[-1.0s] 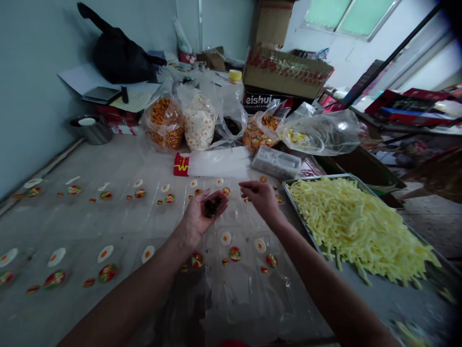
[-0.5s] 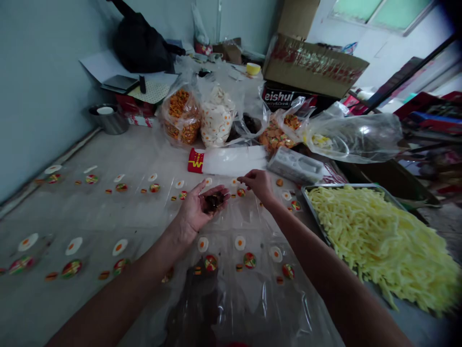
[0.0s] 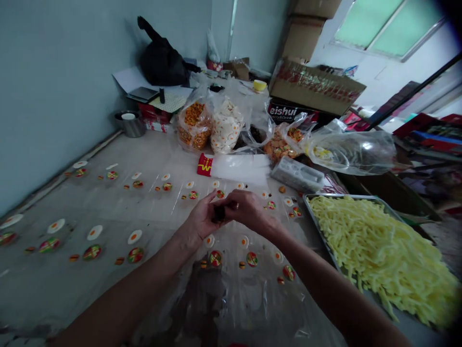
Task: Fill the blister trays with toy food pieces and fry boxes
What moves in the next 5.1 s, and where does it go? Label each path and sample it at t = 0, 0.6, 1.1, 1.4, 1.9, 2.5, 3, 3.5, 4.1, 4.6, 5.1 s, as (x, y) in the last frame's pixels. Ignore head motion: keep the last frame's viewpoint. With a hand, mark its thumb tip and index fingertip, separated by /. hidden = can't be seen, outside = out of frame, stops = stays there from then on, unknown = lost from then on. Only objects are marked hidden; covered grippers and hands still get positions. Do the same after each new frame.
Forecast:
handful of small dark brown toy food pieces: (219, 210) (196, 201) (198, 208) (183, 206) (163, 199) (147, 201) (138, 196) (141, 203) (99, 201) (104, 205) (95, 202)
left hand: (218, 193)/(228, 199) (192, 183)/(207, 186) (193, 190)/(208, 191) (177, 189)/(190, 188) (154, 183)/(171, 181) (138, 185)/(155, 182) (124, 179)/(145, 178) (131, 187)/(147, 186) (83, 183)/(110, 181) (94, 187)/(107, 189) (94, 187)/(102, 183)
right hand: (229, 206)/(221, 204) (220, 179)/(226, 183) (209, 206)/(203, 205) (205, 190)/(205, 190) (191, 182)/(194, 185) (178, 187)/(176, 184) (178, 179)/(171, 182) (151, 196)/(146, 195) (147, 180)/(146, 183) (113, 198)/(93, 200) (114, 192)/(107, 193)

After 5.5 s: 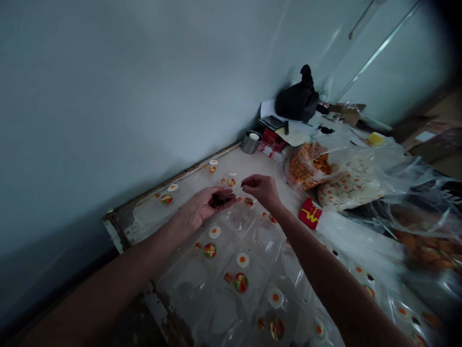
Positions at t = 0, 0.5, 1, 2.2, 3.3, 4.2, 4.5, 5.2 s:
handful of small dark brown toy food pieces: (218, 200) (206, 182) (209, 189) (183, 186) (130, 217) (155, 213) (155, 219) (170, 220)
left hand: (225, 192)/(230, 187) (211, 172)/(217, 170) (216, 179)/(218, 177) (173, 167)/(191, 170) (110, 200)/(134, 192) (142, 195)/(162, 189) (139, 201)/(158, 194) (157, 201)/(175, 195)
right hand: (244, 187)/(242, 184) (241, 178)/(236, 179) (220, 190)/(212, 187) (204, 174)/(199, 173) (182, 191)/(177, 194) (158, 208)/(156, 209) (181, 205)/(182, 200) (206, 211)/(196, 210)

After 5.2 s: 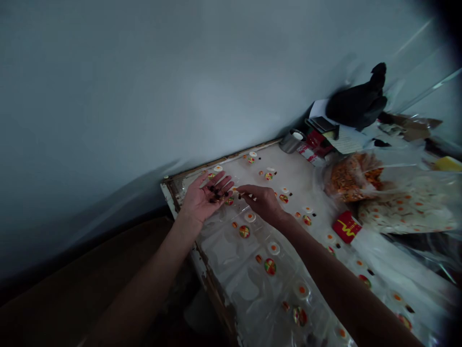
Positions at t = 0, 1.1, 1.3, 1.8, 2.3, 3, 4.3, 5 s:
handful of small dark brown toy food pieces: (216, 194) (221, 196) (238, 199) (239, 207) (247, 216) (271, 227) (317, 257) (347, 285)
left hand: (209, 175)/(222, 173) (218, 176)/(231, 176) (237, 179)/(250, 180) (238, 187)/(250, 187) (246, 192)/(260, 194) (271, 204)/(285, 207) (315, 230)/(332, 239) (352, 257)/(371, 272)
right hand: (245, 195)/(237, 191) (235, 197)/(230, 195) (249, 198)/(244, 198) (263, 227)/(260, 226) (261, 224)/(255, 221) (292, 264)/(285, 260) (316, 297)/(317, 300) (365, 317)/(363, 316)

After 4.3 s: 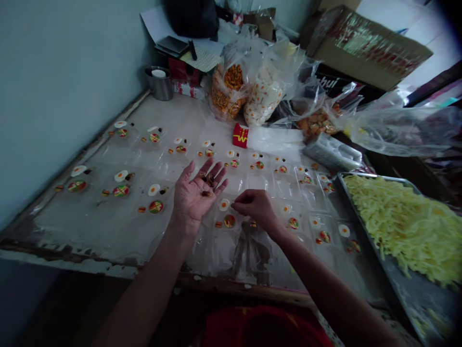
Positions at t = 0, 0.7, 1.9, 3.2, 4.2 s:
handful of small dark brown toy food pieces: (209, 182) (234, 184) (278, 194) (330, 205) hidden
left hand: (195, 163)/(210, 160) (227, 163)/(242, 163) (276, 172)/(288, 176) (326, 186)/(336, 189) (345, 180)/(345, 179)
right hand: (231, 205)/(234, 206) (246, 195)/(244, 195) (308, 194)/(301, 192) (349, 212)/(343, 206) (389, 219)/(378, 211)

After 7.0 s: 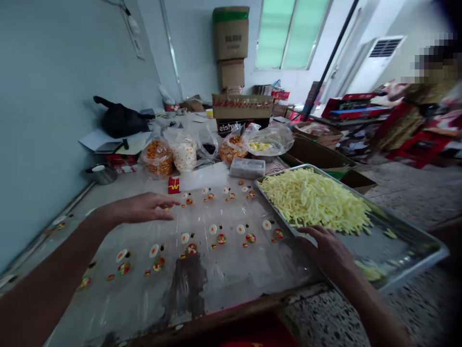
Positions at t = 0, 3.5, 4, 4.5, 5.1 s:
handful of yellow and white toy food pieces: hidden hidden (263, 141) (264, 161) (250, 215)
left hand: (171, 220)/(178, 205) (267, 147)/(269, 145) (269, 136)/(266, 135) (269, 153)/(269, 149) (257, 211)/(261, 211)

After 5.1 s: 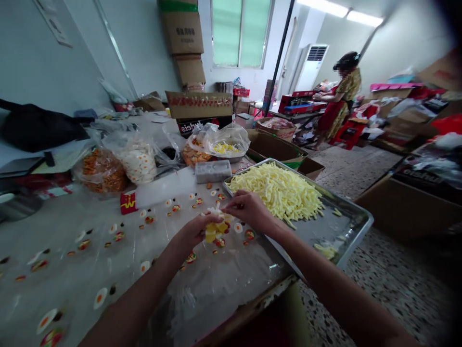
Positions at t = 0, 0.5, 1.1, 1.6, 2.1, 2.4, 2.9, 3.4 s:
handful of yellow and white toy food pieces: (216, 227) (202, 217) (194, 210) (188, 207) (187, 214) (175, 211) (173, 210) (176, 207)
left hand: (223, 221)/(228, 220) (204, 207)/(208, 204) (193, 200)/(199, 197) (188, 198)/(191, 195) (189, 203)/(192, 200) (174, 203)/(179, 199) (165, 199)/(174, 198) (170, 199)/(176, 197)
right hand: (226, 211)/(226, 212) (227, 192)/(227, 194) (227, 194)/(226, 198) (195, 205)/(195, 198) (177, 214)/(181, 211) (196, 184)/(203, 185) (203, 191)/(204, 190) (179, 214)/(174, 213)

